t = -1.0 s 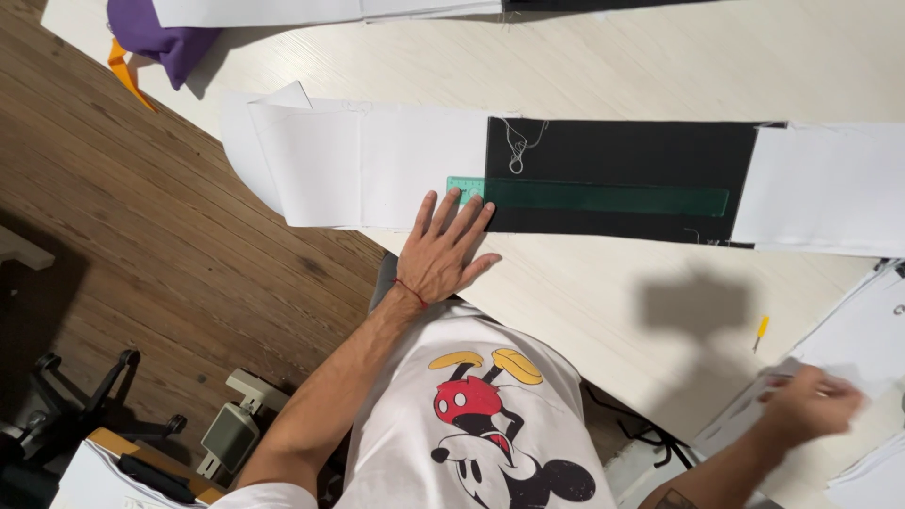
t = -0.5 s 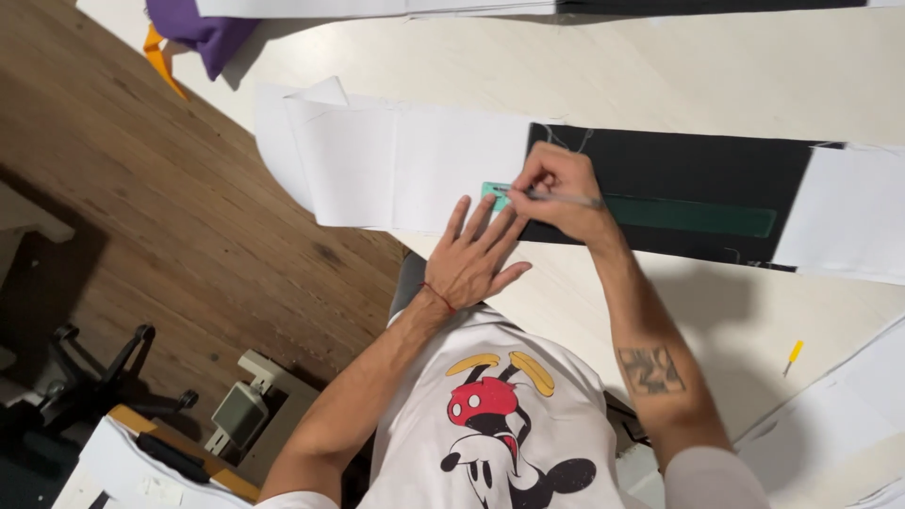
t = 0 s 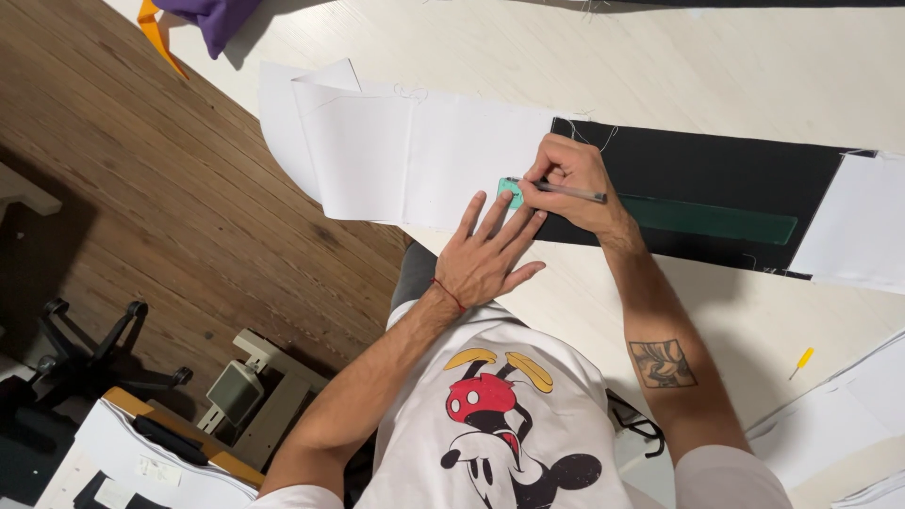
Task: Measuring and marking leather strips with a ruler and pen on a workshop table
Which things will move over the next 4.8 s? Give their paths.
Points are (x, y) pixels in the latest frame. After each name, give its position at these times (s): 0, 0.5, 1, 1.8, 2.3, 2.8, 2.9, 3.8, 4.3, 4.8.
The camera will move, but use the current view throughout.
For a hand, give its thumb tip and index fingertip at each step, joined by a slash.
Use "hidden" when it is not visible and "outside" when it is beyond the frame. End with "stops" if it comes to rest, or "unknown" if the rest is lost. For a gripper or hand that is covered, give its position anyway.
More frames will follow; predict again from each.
green plastic ruler: (646, 213) (646, 213) (607, 240) (488, 251) (481, 251) (482, 254) (481, 255) (480, 254) (472, 255) (467, 256)
clear ballpoint pen: (557, 189) (588, 182) (593, 243) (468, 275) (453, 279) (460, 279) (461, 280) (503, 234) (500, 231) (506, 279)
left hand: (547, 262)/(549, 213) (548, 264)/(550, 215) (516, 249)/(520, 207) (457, 171)/(489, 153) (463, 167)/(491, 148) stops
right hand: (519, 181)/(531, 177) (543, 168)/(549, 161) (582, 249)/(587, 209) (471, 243)/(504, 248) (462, 246)/(490, 252) (471, 244)/(498, 253) (471, 245)/(498, 253) (500, 187)/(511, 197) (503, 187)/(510, 196) (504, 235)/(513, 242)

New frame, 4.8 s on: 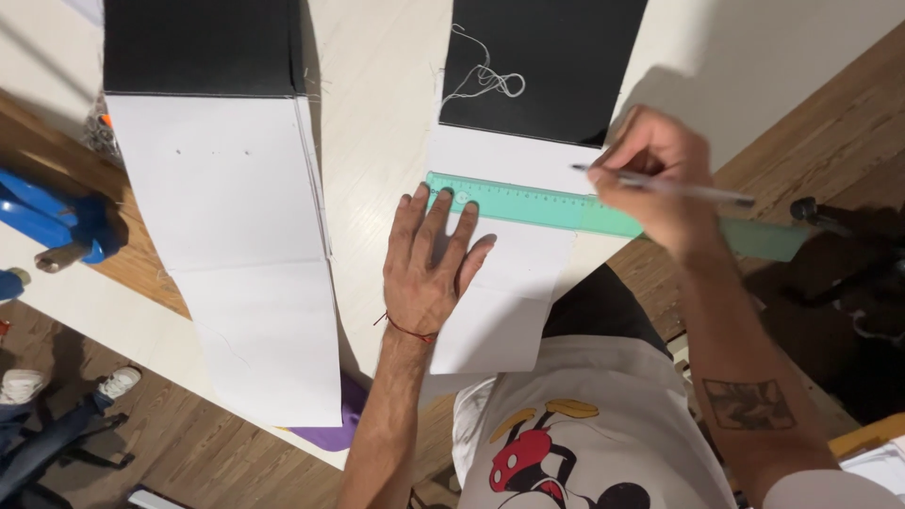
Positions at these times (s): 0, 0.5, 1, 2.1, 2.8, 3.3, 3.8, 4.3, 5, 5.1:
clear ballpoint pen: (662, 185) (667, 192) (634, 204) (617, 209) (622, 204) (570, 186) (565, 187) (565, 188) (642, 202) (659, 202)
right hand: (593, 179)/(606, 169) (607, 171)/(623, 165) (572, 186)/(583, 180) (548, 188)/(565, 190) (550, 186)/(565, 185) (496, 186)/(512, 178) (498, 188)/(514, 184) (497, 190)/(516, 187) (599, 177)/(581, 164) (636, 214)/(630, 178)

